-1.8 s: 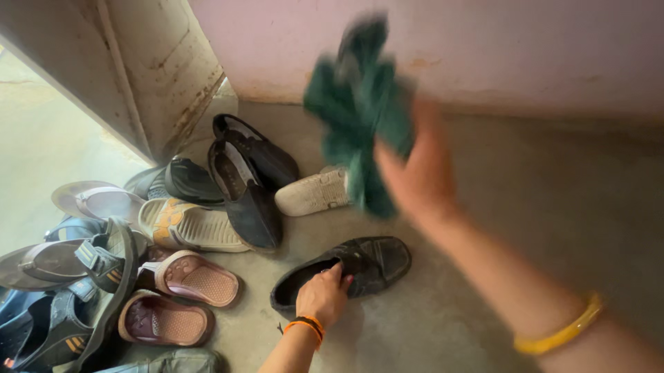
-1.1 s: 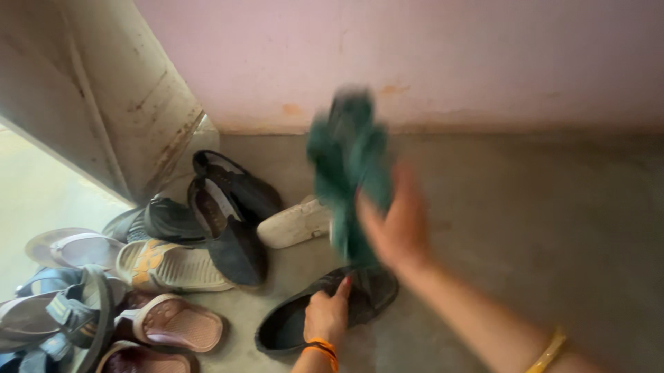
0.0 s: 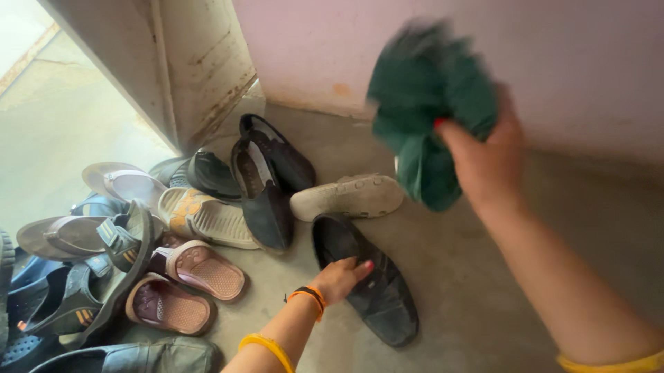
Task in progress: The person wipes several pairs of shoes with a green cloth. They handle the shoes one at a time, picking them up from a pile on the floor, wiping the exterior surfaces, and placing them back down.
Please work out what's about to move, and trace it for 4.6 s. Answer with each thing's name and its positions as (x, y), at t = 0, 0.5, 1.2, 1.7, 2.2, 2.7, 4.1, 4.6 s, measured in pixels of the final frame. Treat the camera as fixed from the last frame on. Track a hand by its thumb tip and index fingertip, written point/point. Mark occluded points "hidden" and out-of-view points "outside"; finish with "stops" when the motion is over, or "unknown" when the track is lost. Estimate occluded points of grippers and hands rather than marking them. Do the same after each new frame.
green cloth: (427, 109) (408, 174) (486, 44) (350, 238) (377, 298) (380, 267) (449, 131) (517, 77)
black leather square-toe shoe: (366, 282) (366, 277) (342, 280) (339, 294) (340, 282) (341, 284) (345, 285) (347, 286)
left hand: (370, 264)/(357, 267) (366, 263)/(354, 260) (344, 325)/(315, 253) (344, 328)/(318, 254) (340, 328)/(318, 251) (345, 326)/(322, 252) (342, 331)/(322, 255) (342, 331)/(322, 253)
right hand: (443, 124)/(463, 94) (417, 179)/(438, 155) (485, 116)/(504, 64) (389, 229)/(371, 202) (404, 311)/(384, 289) (362, 271)/(374, 257) (429, 211)/(449, 188) (494, 165)/(498, 133)

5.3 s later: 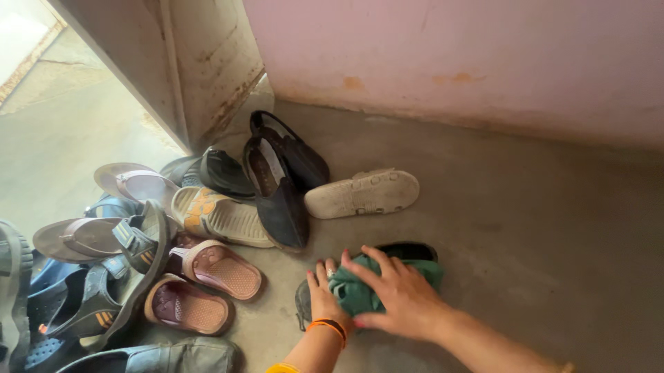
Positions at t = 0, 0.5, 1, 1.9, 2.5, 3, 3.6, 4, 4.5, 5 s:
green cloth: (373, 285) (382, 278) (412, 302) (479, 192) (419, 213) (451, 229) (473, 209) (419, 267) (403, 262) (398, 263)
black leather square-toe shoe: (365, 282) (355, 292) (363, 288) (372, 286) (372, 285) (371, 284) (371, 282) (369, 280) (366, 286) (369, 293)
left hand: (355, 325)/(346, 265) (366, 329)/(340, 252) (360, 328)/(345, 251) (366, 330)/(345, 253) (364, 326)/(345, 252) (364, 326)/(346, 251) (367, 323)/(347, 249) (368, 324)/(348, 249) stops
right hand: (363, 323)/(347, 260) (391, 282)/(373, 259) (391, 275)/(389, 269) (471, 203)/(449, 186) (410, 219)/(394, 210) (433, 224)/(424, 216) (450, 224)/(439, 209) (430, 295)/(425, 292) (400, 306)/(399, 305) (404, 269)/(396, 257)

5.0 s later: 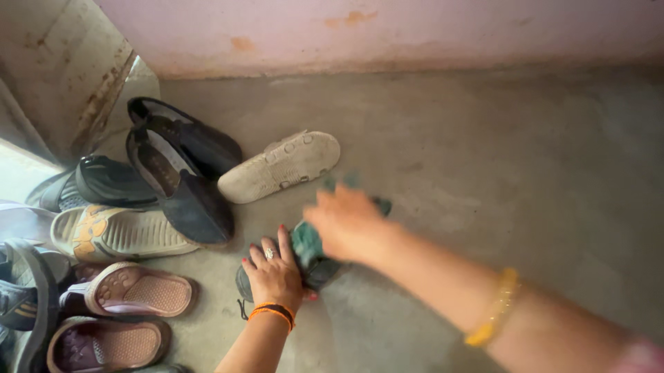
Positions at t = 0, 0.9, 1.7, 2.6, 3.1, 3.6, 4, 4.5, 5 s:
green cloth: (322, 228) (341, 216) (326, 210) outside hidden outside (64, 78) (51, 113) outside
black leather square-toe shoe: (306, 264) (304, 260) (288, 263) (26, 233) outside outside outside outside outside
left hand: (315, 297)/(277, 225) (307, 291)/(297, 218) (289, 268)/(286, 270) outside outside outside/(63, 153) unknown
right hand: (329, 233)/(319, 222) (335, 259)/(319, 246) (356, 187)/(333, 161) outside/(45, 269) unknown

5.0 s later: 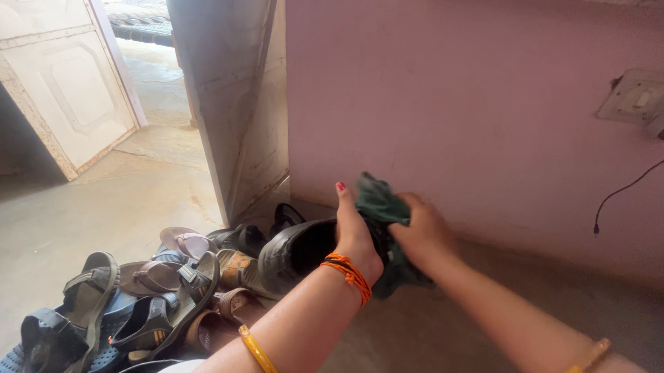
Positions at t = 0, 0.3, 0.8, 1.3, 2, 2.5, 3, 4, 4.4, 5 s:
green cloth: (386, 223) (376, 223) (370, 220) (371, 221) (378, 220) (380, 219) (366, 212) (384, 246) (377, 252) (383, 248)
black leather square-toe shoe: (316, 254) (308, 255) (311, 256) (310, 258) (315, 259) (308, 254) (308, 253) (330, 250) (342, 253) (342, 254)
left hand: (337, 186)/(380, 196) (326, 196)/(365, 207) (335, 206)/(363, 211) (340, 209)/(365, 217) (347, 213)/(361, 231) (347, 210)/(363, 220) (352, 213)/(367, 217) (383, 254)/(380, 263) (385, 285)/(393, 285) (391, 276)/(400, 272)
right hand: (395, 223)/(397, 195) (390, 225)/(393, 195) (374, 229)/(378, 196) (374, 230)/(376, 202) (384, 223)/(392, 195) (389, 221)/(397, 195) (379, 222)/(385, 189) (399, 243)/(400, 212) (391, 262)/(393, 227) (392, 267)/(392, 222)

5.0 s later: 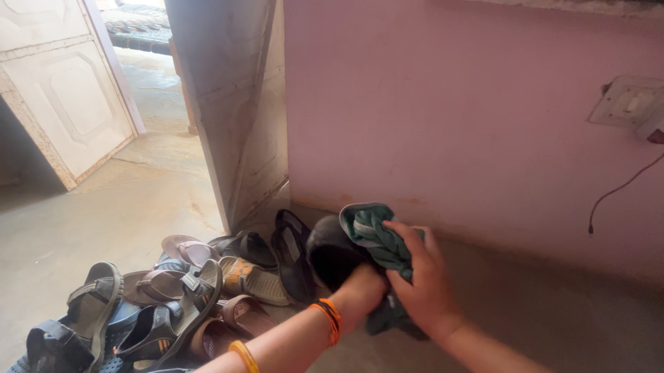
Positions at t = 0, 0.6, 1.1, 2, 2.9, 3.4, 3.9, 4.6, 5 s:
green cloth: (382, 254) (437, 246) (404, 238) (393, 255) (382, 260) (371, 249) (407, 270) (448, 309) (400, 268)
black leather square-toe shoe: (342, 259) (364, 241) (349, 244) (336, 253) (342, 249) (336, 247) (348, 270) (364, 281) (350, 285)
left hand: (392, 280)/(400, 277) (375, 210)/(388, 216) (358, 202)/(396, 205) (365, 201)/(401, 222) (353, 202)/(394, 214) (332, 192)/(381, 203) (362, 226)/(394, 240) (397, 286)/(391, 291) (390, 284)/(399, 282)
right hand: (392, 273)/(390, 229) (449, 235)/(456, 203) (403, 263)/(384, 222) (392, 247)/(385, 212) (388, 252)/(382, 215) (378, 253)/(375, 212) (394, 264)/(388, 232) (442, 281)/(433, 253) (413, 298)/(399, 259)

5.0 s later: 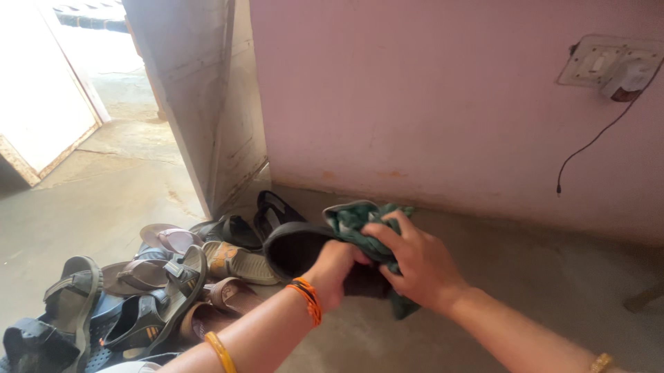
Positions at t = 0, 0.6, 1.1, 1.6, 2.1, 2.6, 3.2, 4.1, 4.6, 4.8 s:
green cloth: (371, 238) (415, 247) (384, 241) (378, 240) (414, 246) (365, 286) (329, 325) (444, 184) (386, 287) (457, 231)
black leather square-toe shoe: (327, 259) (318, 246) (314, 252) (319, 247) (356, 215) (331, 209) (348, 208) (355, 237) (342, 237) (364, 257)
left hand: (365, 255)/(374, 252) (348, 226)/(353, 235) (348, 227)/(362, 230) (344, 209)/(367, 213) (390, 199)/(382, 205) (319, 189)/(331, 194) (331, 189)/(343, 186) (355, 216)/(361, 226) (334, 216)/(341, 225) (364, 242)/(360, 243)
right hand: (385, 266)/(370, 229) (410, 274)/(383, 240) (367, 273)/(366, 228) (377, 245)/(384, 210) (430, 214)/(433, 199) (378, 263)/(375, 237) (354, 320)/(343, 288) (469, 175)/(480, 165) (396, 288)/(389, 265) (460, 215)/(461, 190)

